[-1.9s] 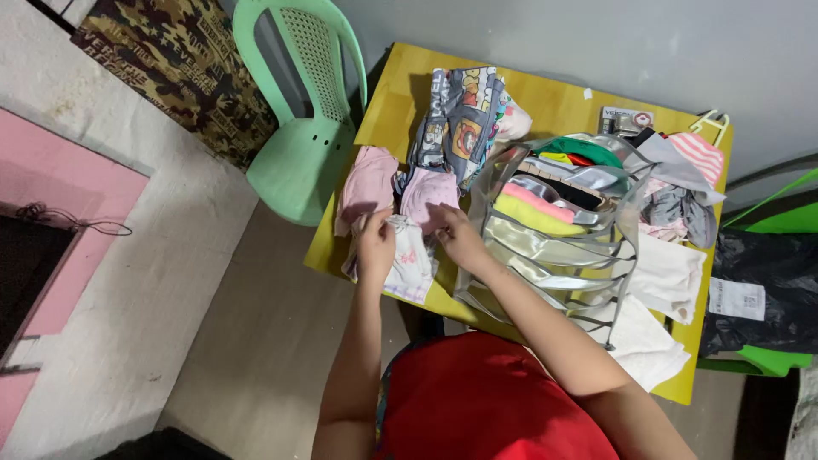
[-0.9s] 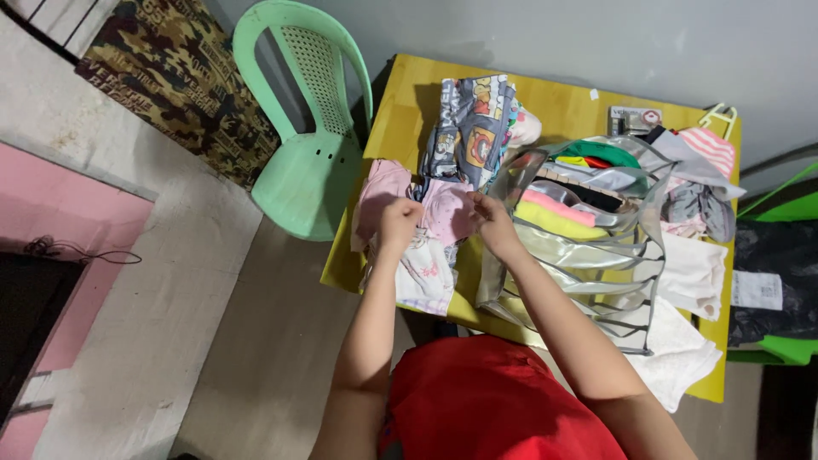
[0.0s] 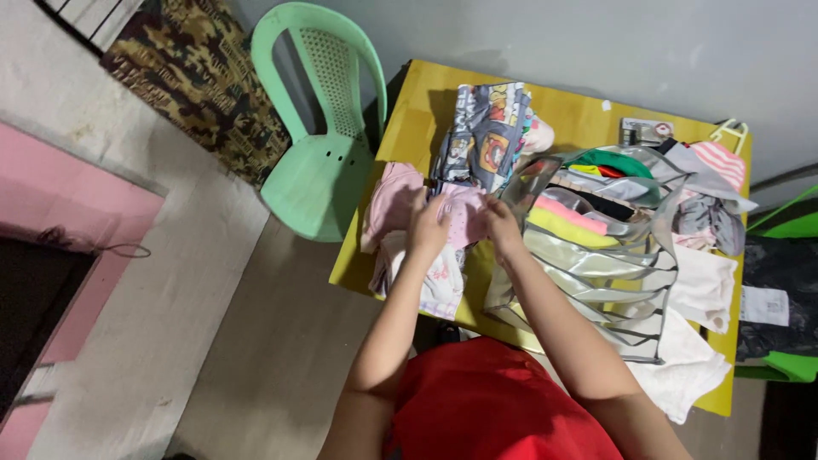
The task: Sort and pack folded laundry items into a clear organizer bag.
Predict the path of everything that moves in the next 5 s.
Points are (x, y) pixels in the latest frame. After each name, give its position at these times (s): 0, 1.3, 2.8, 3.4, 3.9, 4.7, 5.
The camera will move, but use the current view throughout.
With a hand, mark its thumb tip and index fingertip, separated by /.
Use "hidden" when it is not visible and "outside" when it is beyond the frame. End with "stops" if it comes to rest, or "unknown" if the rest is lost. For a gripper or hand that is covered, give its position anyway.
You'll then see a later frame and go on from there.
light pink dotted and blue underwear stack: (463, 215) (469, 212) (525, 194) (693, 197) (676, 200) (586, 209) (535, 251)
clear organizer bag with dividers: (591, 249) (591, 249) (591, 249) (591, 249) (587, 246) (562, 254) (569, 248)
left hand: (448, 217)/(441, 194) (473, 220)/(454, 193) (508, 202)/(509, 180) (563, 249)/(569, 237) (540, 254)/(550, 242) (527, 280)/(535, 258) (562, 256)/(563, 240)
right hand: (483, 209)/(480, 197) (472, 226)/(479, 221) (525, 217)/(536, 191) (688, 215)/(704, 189) (666, 219)/(685, 194) (587, 230)/(596, 197) (551, 254)/(536, 244)

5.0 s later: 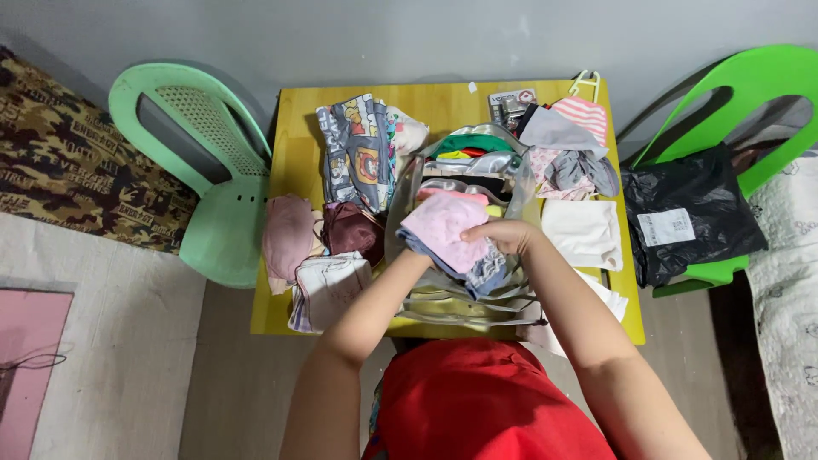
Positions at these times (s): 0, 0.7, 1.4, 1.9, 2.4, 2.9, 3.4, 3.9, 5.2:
light pink dotted and blue underwear stack: (451, 238) (440, 213) (451, 244) (435, 244) (461, 238) (441, 227) (438, 229) hidden (481, 245)
dusty pink and peach underwear stack: (289, 238) (289, 238) (289, 238) (289, 238) (289, 238) (289, 238) (289, 238) (289, 238) (321, 234)
clear organizer bag with dividers: (468, 230) (462, 229) (459, 228) (456, 227) (469, 221) (471, 217) (470, 213) (488, 227) (488, 227)
left hand: (477, 235)/(476, 218) (454, 277)/(472, 284) (424, 256)/(423, 254) (416, 236)/(415, 236) (402, 216)/(411, 212) (407, 220)/(422, 231) (408, 212)/(404, 197) (348, 229)/(330, 215) (331, 239)/(306, 234)
right hand: (464, 237)/(453, 231) (449, 216)/(449, 190) (472, 259)/(467, 235) (442, 266)/(443, 234) (479, 249)/(473, 219) (455, 236)/(443, 217) (459, 242)/(449, 212) (405, 241)/(400, 223) (382, 257)/(374, 240)

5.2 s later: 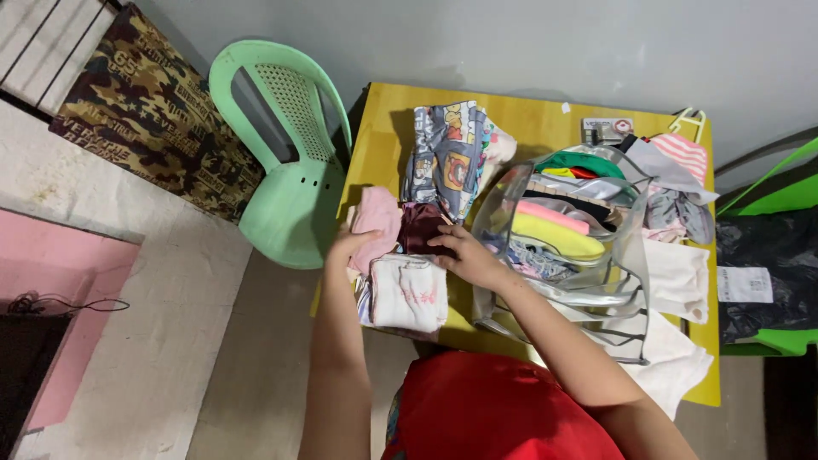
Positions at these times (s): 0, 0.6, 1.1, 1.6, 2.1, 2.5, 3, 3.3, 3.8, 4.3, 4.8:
dusty pink and peach underwear stack: (373, 226) (353, 224) (419, 182) (599, 218) (517, 183) (533, 199) (556, 255) (540, 234) (616, 239) (623, 260) (604, 247)
clear organizer bag with dividers: (565, 249) (565, 249) (565, 249) (565, 249) (565, 249) (563, 259) (555, 258) (559, 258) (567, 263) stops
left hand: (378, 233)/(353, 223) (358, 227)/(346, 218) (395, 188)/(406, 175) (551, 239)/(558, 210) (492, 198)/(491, 173) (505, 210)/(496, 181) (515, 263)/(527, 231) (508, 244)/(507, 210) (561, 234)/(563, 190) (581, 252)/(598, 228) (553, 237)/(572, 215)
right hand: (435, 262)/(430, 243) (443, 247)/(439, 227) (482, 240)/(516, 189) (600, 239)/(598, 207) (559, 273)/(551, 270) (561, 282)/(550, 273) (593, 272)/(598, 263) (601, 283)/(606, 257) (598, 263)/(607, 268) (601, 266)/(614, 244) (611, 269)/(620, 253)

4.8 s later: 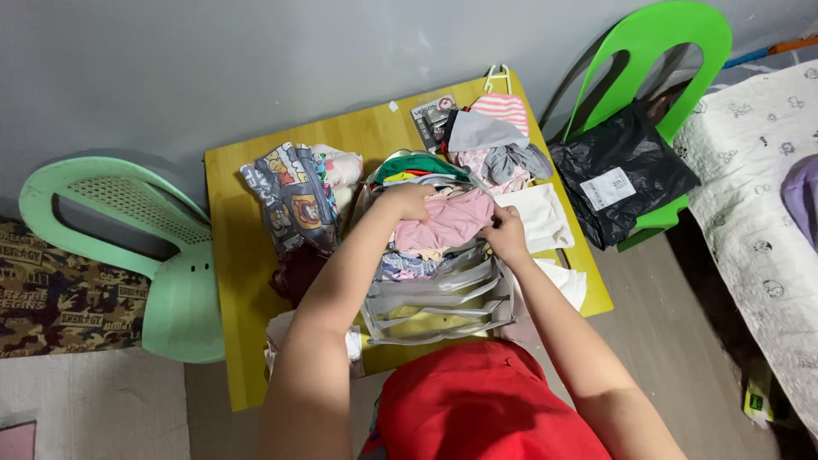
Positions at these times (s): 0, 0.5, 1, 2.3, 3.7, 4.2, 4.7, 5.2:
dusty pink and peach underwear stack: (447, 220) (454, 228) (474, 234) (476, 202) (458, 206) (456, 212) (455, 221) (466, 217)
left hand: (424, 223)/(433, 195) (446, 211)/(440, 205) (476, 204)/(473, 204) (475, 209)/(473, 191) (438, 228)/(436, 207) (417, 242)/(417, 208) (417, 237)/(414, 213) (463, 231)/(482, 208)
right hand: (483, 227)/(484, 210) (485, 219)/(486, 209) (484, 224)/(486, 203) (483, 216)/(476, 197) (450, 229)/(442, 194) (437, 235)/(423, 201) (457, 204)/(449, 184) (474, 245)/(488, 237)

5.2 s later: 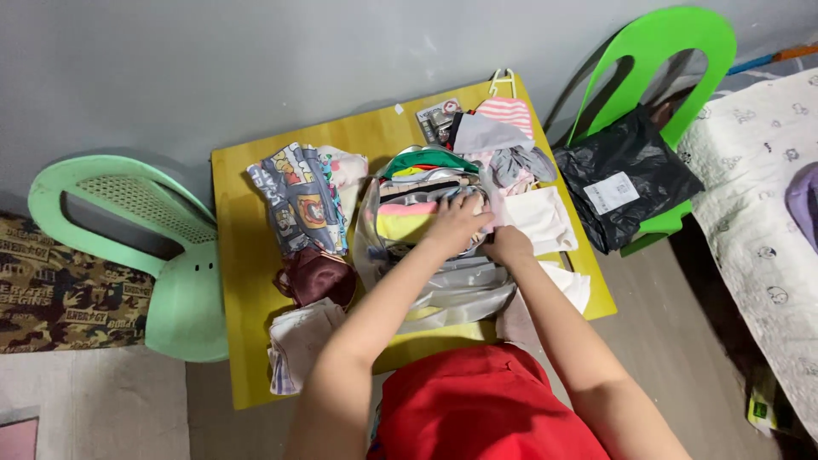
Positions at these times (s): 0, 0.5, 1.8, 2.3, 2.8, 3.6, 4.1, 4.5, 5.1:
dusty pink and peach underwear stack: (476, 220) (476, 219) (469, 197) (472, 191) (457, 197) stops
left hand: (471, 234)/(490, 212) (478, 192)/(478, 187) (465, 217)/(474, 203) (469, 215)/(479, 196) (445, 265)/(454, 239) (402, 224)/(399, 219) (323, 252)/(306, 240) (327, 275)/(281, 267) (307, 277)/(295, 254)
right hand: (480, 249)/(494, 241) (494, 219)/(491, 224) (470, 263)/(462, 260) (473, 252)/(470, 245) (473, 274)/(462, 247) (470, 256)/(467, 254) (397, 256)/(394, 245) (377, 264)/(375, 255) (378, 273)/(374, 258)

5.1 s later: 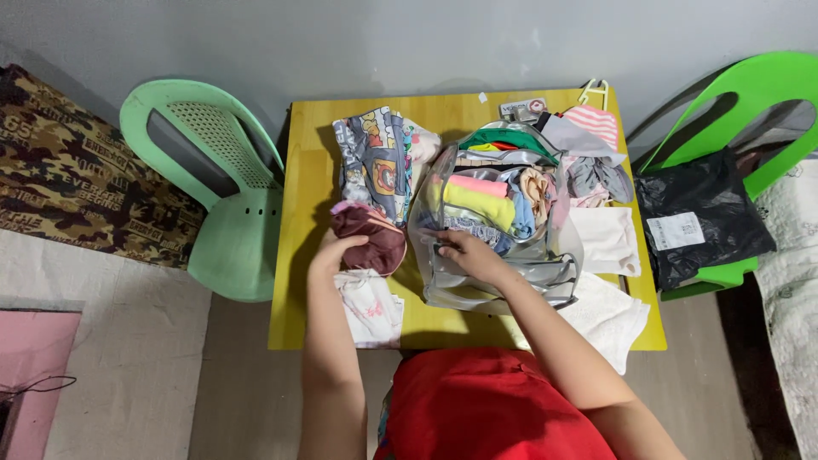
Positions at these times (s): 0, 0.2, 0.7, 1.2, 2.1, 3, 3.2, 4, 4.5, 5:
maroon and bright pink underwear stack: (368, 238) (364, 235) (438, 196) (492, 205) (493, 229) (513, 261) (515, 244) (488, 209) (510, 245) (504, 245)
left hand: (365, 241)/(356, 216) (357, 246)/(351, 218) (408, 199)/(411, 177) (465, 187)/(478, 178) (478, 212)/(488, 192) (526, 240)/(524, 243) (530, 227)/(526, 226) (531, 220)/(527, 216) (529, 217)/(515, 219) (489, 272)/(486, 211)
right hand: (441, 251)/(438, 236) (472, 246)/(467, 240) (533, 277)/(529, 248) (523, 287)/(520, 271) (520, 253)/(519, 226) (527, 250)/(529, 235) (539, 248)/(547, 235) (534, 256)/(542, 225) (536, 257)/(540, 247) (515, 264)/(533, 248)

